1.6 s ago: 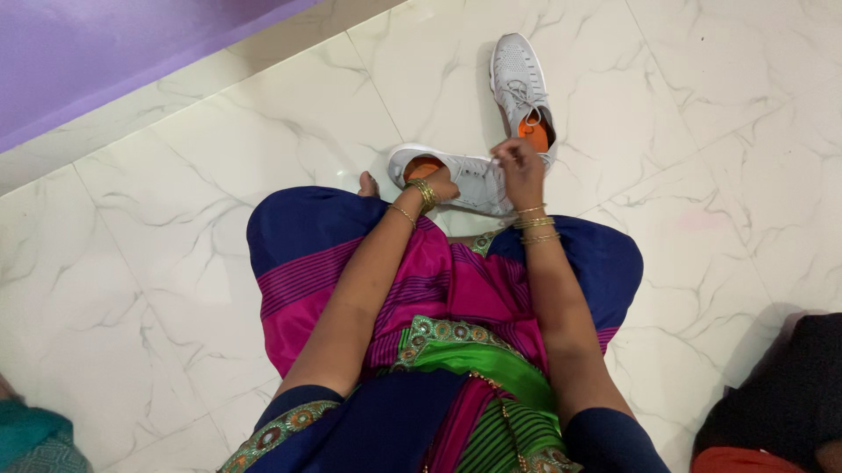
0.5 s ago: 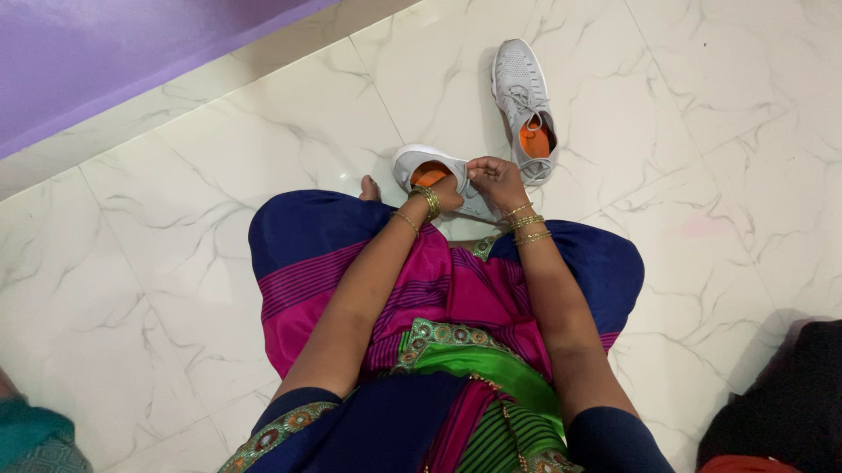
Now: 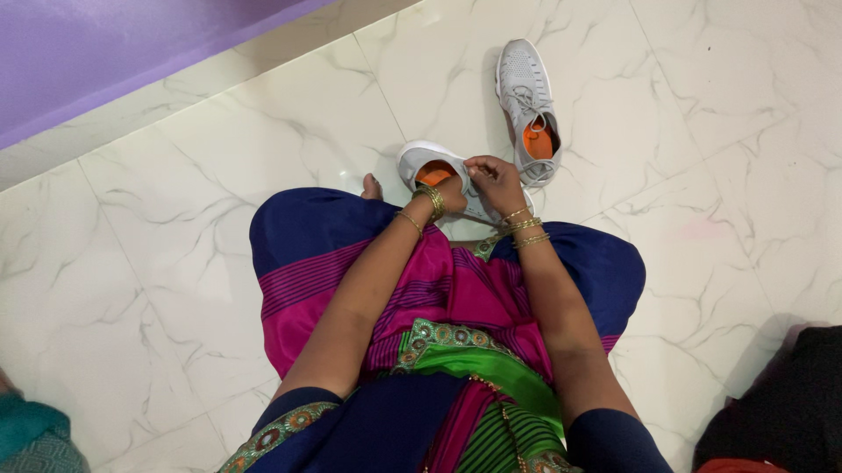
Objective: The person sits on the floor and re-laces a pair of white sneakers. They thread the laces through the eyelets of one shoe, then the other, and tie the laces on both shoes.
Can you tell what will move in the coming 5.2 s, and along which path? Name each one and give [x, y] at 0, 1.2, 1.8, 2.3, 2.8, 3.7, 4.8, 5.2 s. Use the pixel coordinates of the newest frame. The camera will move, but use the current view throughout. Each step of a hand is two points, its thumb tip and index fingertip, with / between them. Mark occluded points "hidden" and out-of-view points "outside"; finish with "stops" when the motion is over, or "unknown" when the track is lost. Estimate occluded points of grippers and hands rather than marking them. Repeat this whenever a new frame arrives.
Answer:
white shoelace: [468, 191] [468, 185] [466, 211] [434, 235] [426, 248] [465, 220] [455, 214] [424, 235]
left hand: [458, 201]/[460, 191] [472, 210]/[465, 195] [466, 217]/[459, 193] [473, 215]/[464, 189] [479, 201]/[470, 177] [459, 191]/[455, 177] [473, 187]/[470, 185] [476, 188]/[471, 182]
right hand: [470, 172]/[466, 165] [470, 172]/[461, 157] [414, 223]/[394, 214] [359, 285]/[337, 287] [349, 335]/[349, 353] [483, 169]/[490, 173] [442, 249]/[422, 259] [364, 289]/[334, 296]

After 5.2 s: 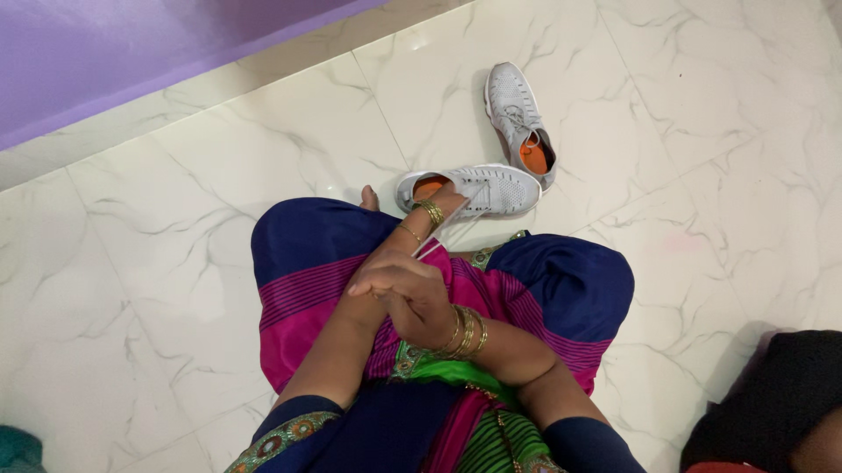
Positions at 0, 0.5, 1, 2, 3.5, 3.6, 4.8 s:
white shoelace: [445, 230] [472, 215] [467, 221] [469, 225] [458, 220] [470, 214] [450, 253]
left hand: [469, 198]/[463, 193] [475, 176]/[466, 192] [466, 167]/[464, 176] [469, 166]/[475, 184] [455, 156]/[467, 182] [457, 158]/[458, 172] [469, 187]/[462, 196]
right hand: [385, 283]/[359, 288] [501, 163]/[496, 154] [492, 189]/[491, 190] [507, 182]/[506, 183] [394, 253]/[381, 247] [500, 228]/[498, 230] [530, 180]/[531, 171]

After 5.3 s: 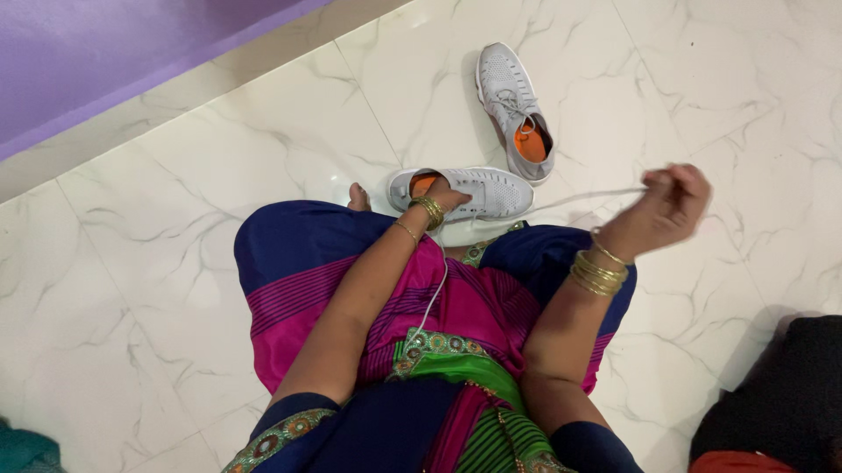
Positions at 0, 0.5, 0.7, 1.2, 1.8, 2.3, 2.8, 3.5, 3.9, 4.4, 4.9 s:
white shoelace: [474, 219] [465, 225] [466, 224] [467, 224] [467, 223] [468, 223] [464, 220] [472, 205] [471, 209] [461, 220] [453, 221]
left hand: [470, 199]/[465, 188] [472, 206]/[471, 192] [473, 206]/[469, 195] [474, 207]/[470, 195] [474, 206]/[470, 193] [475, 207]/[470, 192] [476, 203]/[470, 190] [471, 187]/[466, 182] [459, 211]/[449, 191] [466, 223]/[449, 190] [448, 210]/[444, 197]
right hand: [656, 172]/[663, 171] [501, 178]/[500, 161] [493, 180]/[490, 164] [486, 187]/[482, 165] [483, 185]/[479, 166] [479, 182]/[480, 181] [520, 152]/[515, 153] [617, 178]/[629, 181] [539, 161]/[543, 153] [479, 172]/[478, 166] [471, 205]/[470, 198]

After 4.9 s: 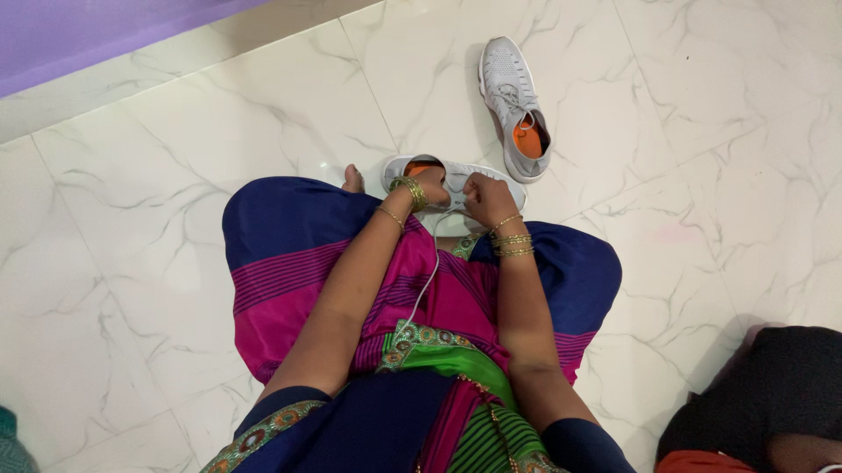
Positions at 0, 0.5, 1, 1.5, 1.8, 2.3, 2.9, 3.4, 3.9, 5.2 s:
white shoelace: [450, 214] [450, 213] [449, 213] [450, 213] [453, 205] [458, 207] [451, 211] [447, 213] [446, 213] [463, 199]
left hand: [445, 202]/[442, 189] [445, 205]/[442, 191] [445, 204]/[438, 183] [448, 188]/[440, 185] [450, 195]/[443, 184] [448, 200]/[441, 181] [450, 178]/[440, 180] [450, 178]/[442, 180] [448, 181]/[438, 181] [454, 184]/[443, 178]
right hand: [470, 200]/[470, 193] [467, 196]/[468, 189] [456, 205]/[463, 195] [461, 192]/[462, 191] [496, 169]/[495, 165] [527, 204]/[531, 205] [480, 173]/[481, 168] [465, 175]/[465, 170] [462, 173]/[460, 169] [502, 171]/[506, 168]

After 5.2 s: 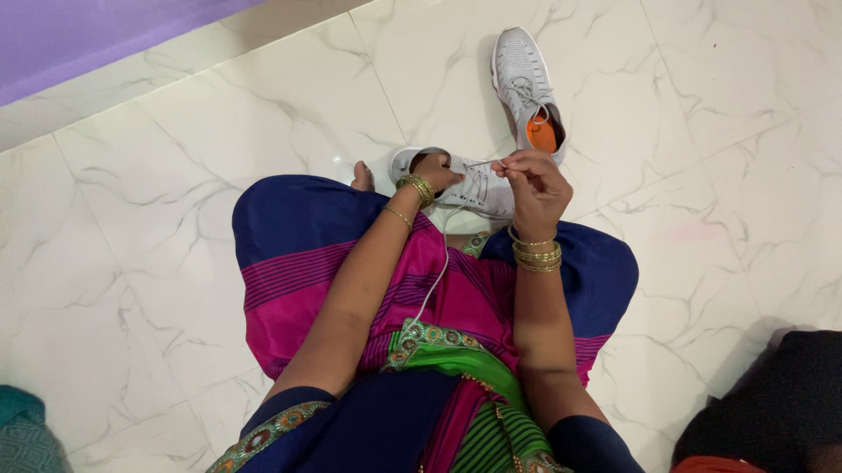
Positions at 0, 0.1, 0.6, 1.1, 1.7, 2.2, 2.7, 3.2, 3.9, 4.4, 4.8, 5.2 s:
white shoelace: [467, 197] [468, 197] [463, 203] [468, 193] [474, 190] [514, 180] [498, 184] [479, 181] [475, 181] [468, 182] [480, 184] [487, 203]
left hand: [462, 180]/[452, 173] [463, 180]/[451, 174] [457, 154]/[451, 174] [456, 151]/[449, 169] [463, 160]/[461, 161] [468, 191]/[459, 156] [467, 195]/[460, 159] [467, 192]/[467, 173] [466, 190]/[466, 166] [456, 184]/[457, 177] [457, 185]/[456, 162] [456, 187]/[459, 162]
right hand: [508, 168]/[511, 165] [502, 169]/[506, 166] [478, 180]/[477, 173] [413, 324]/[394, 311] [503, 231]/[498, 231] [699, 191]/[706, 163] [545, 175]/[537, 162] [487, 188]/[487, 188] [482, 186]/[482, 184] [470, 188]/[471, 184] [528, 188]/[531, 186] [615, 282]/[616, 281]

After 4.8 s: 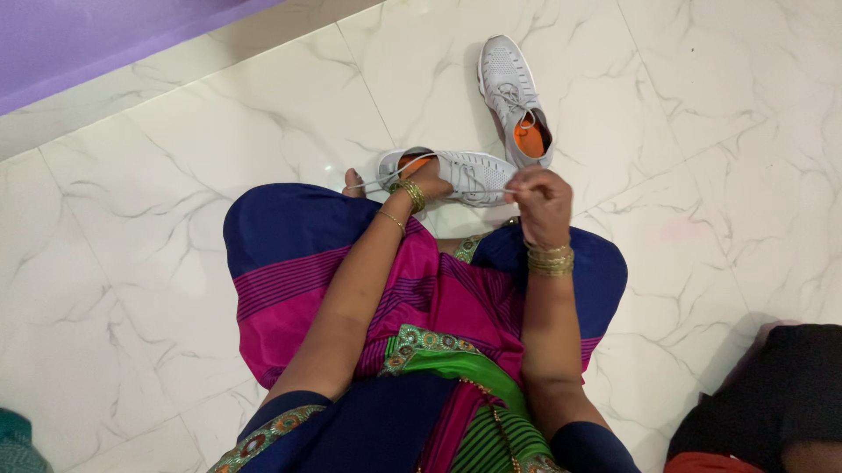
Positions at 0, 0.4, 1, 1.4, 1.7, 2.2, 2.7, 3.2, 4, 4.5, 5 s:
white shoelace: [471, 188] [479, 206] [460, 209] [457, 211] [456, 211] [456, 211] [455, 210] [469, 177] [467, 188] [456, 192] [455, 194]
right hand: [519, 191]/[522, 189] [605, 281]/[606, 280] [526, 188]/[530, 188] [480, 169]/[477, 166] [475, 171]/[474, 168] [469, 169]/[469, 166] [464, 167]/[465, 163] [545, 163]/[545, 162] [486, 185]/[482, 179] [464, 187]/[465, 173] [462, 183]/[463, 173]

